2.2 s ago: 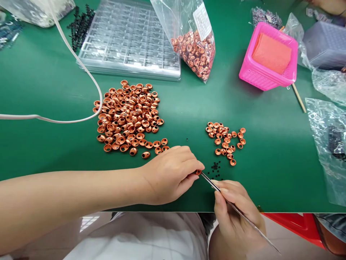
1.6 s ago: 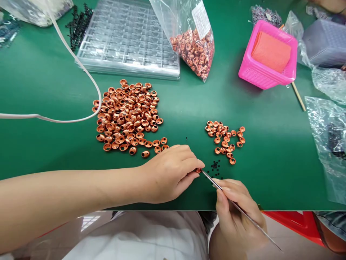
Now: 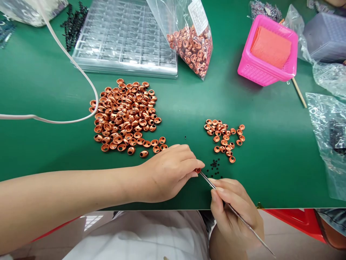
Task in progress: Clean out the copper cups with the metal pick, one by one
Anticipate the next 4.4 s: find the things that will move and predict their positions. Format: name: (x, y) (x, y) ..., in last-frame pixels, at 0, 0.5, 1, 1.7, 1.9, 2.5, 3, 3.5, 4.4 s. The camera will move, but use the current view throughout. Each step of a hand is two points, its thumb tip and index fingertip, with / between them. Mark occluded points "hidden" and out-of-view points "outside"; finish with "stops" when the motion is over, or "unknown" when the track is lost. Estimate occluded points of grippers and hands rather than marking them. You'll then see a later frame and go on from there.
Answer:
metal tweezers pick: (238, 214) (238, 217) (239, 216) (235, 218) (232, 218) (250, 215) (257, 211) (253, 211) (273, 212)
small copper cup: (198, 170) (198, 171) (198, 171) (197, 173) (196, 174) (199, 174) (190, 165) hidden hidden
left hand: (196, 171)/(203, 170) (198, 171)/(203, 170) (196, 172)/(204, 170) (195, 171)/(200, 172) (193, 172)/(200, 173) (197, 173)/(207, 175) (187, 165)/(196, 167) (185, 148)/(182, 148) (196, 167)/(198, 164)
right hand: (215, 194)/(220, 194) (214, 193)/(217, 193) (215, 193)/(219, 194) (213, 197)/(215, 196) (214, 200)/(216, 198) (228, 198)/(236, 200) (235, 195)/(244, 197) (231, 199)/(244, 201) (245, 196)/(253, 196)

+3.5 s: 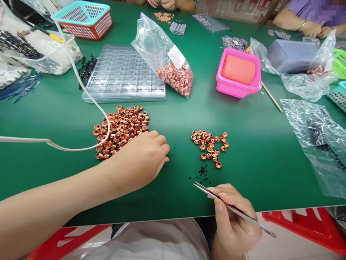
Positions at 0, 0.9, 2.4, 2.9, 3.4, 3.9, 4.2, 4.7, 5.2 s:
metal tweezers pick: (235, 209) (251, 207) (241, 203) (245, 210) (226, 213) stops
small copper cup: hidden (184, 171) (187, 170) (189, 175) (188, 178) stops
left hand: (173, 157)/(171, 158) (184, 174)/(187, 172) (184, 172)/(191, 171) (187, 178)/(190, 175) (188, 181)/(191, 179) stops
right hand: (218, 201)/(224, 199) (228, 197)/(233, 195) (222, 194)/(225, 191) (223, 197)/(227, 195) (208, 200)/(208, 197) (207, 199)/(206, 197) stops

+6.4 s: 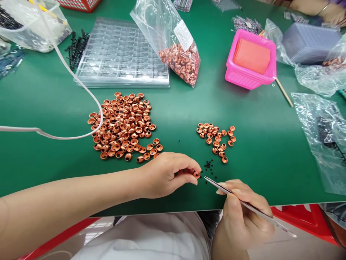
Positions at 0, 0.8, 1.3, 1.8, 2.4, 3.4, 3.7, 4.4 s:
metal tweezers pick: (249, 207) (248, 207) (248, 208) (278, 211) (284, 220) (258, 201) (257, 203) (241, 210)
small copper cup: (224, 160) (224, 160) (224, 160) (224, 160) (226, 160) (195, 166) (194, 167) (196, 173)
left hand: (197, 179)/(199, 176) (195, 176)/(200, 174) (191, 171)/(195, 171) (186, 166)/(188, 159) (225, 163)/(226, 161) (194, 170)/(199, 167) (195, 170)/(197, 166) (198, 177)/(199, 173)
right hand: (230, 194)/(237, 195) (227, 195)/(235, 193) (227, 196)/(234, 196) (260, 195)/(269, 198) (269, 203)/(276, 208) (237, 190)/(242, 190) (235, 191)/(241, 190) (219, 195)/(227, 195)

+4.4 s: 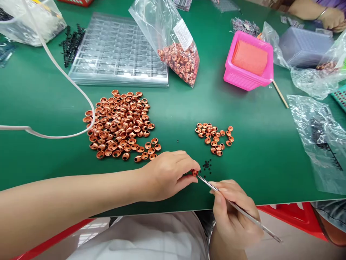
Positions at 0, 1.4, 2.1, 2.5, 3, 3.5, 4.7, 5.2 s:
metal tweezers pick: (239, 209) (230, 216) (233, 214) (239, 214) (246, 207) (253, 205) (254, 193) (245, 186)
small copper cup: (195, 173) (194, 173) (195, 174) (195, 180) (190, 171) hidden hidden hidden
left hand: (197, 177)/(198, 172) (198, 175)/(197, 173) (198, 177)/(196, 175) (195, 182)/(196, 182) (191, 172)/(190, 171) unknown
right hand: (217, 194)/(225, 194) (209, 197)/(215, 196) (212, 195)/(215, 195) (215, 198)/(218, 197) (225, 195)/(233, 195) (233, 191)/(240, 193) (234, 182)/(240, 182) (226, 177)/(228, 172)

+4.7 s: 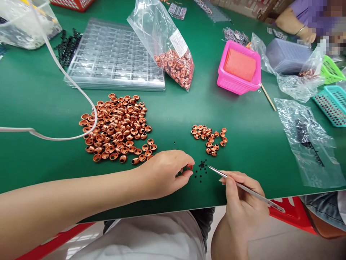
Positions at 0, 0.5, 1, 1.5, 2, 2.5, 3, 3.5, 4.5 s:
metal tweezers pick: (246, 188) (238, 183) (237, 183) (235, 183) (234, 201) (228, 203) (227, 204) (229, 206) (225, 208)
left hand: (188, 170)/(192, 167) (190, 170)/(194, 168) (190, 169)/(193, 168) (190, 169)/(195, 168) (188, 169)/(198, 167) (189, 173)/(201, 169) (188, 173)/(195, 171) stops
right hand: (228, 180)/(233, 179) (220, 175)/(222, 171) (221, 174)/(222, 171) (219, 173)/(219, 172) (216, 189)/(220, 187) (209, 190)/(210, 186) (208, 191)/(209, 187) (210, 190)/(212, 187) (207, 190)/(209, 188)

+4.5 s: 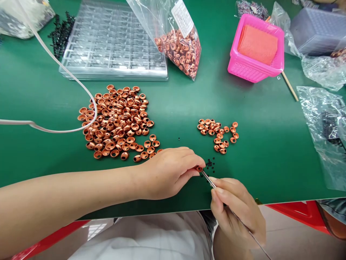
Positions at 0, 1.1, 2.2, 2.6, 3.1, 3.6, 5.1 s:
metal tweezers pick: (237, 216) (240, 216) (241, 215) (242, 218) (248, 213) (261, 205) hidden
small copper cup: (200, 169) (199, 170) (199, 171) (199, 174) (202, 173) (201, 171) (204, 177)
left hand: (197, 170)/(204, 171) (197, 170)/(204, 171) (198, 171)/(203, 172) (198, 173)/(204, 176) (199, 173)/(206, 174) (198, 173)/(210, 173) (201, 179)/(211, 180)
right hand: (216, 193)/(218, 192) (218, 192)/(221, 193) (218, 193)/(221, 193) (222, 196)/(224, 197) (223, 195)/(230, 195) (238, 191)/(246, 192) unknown

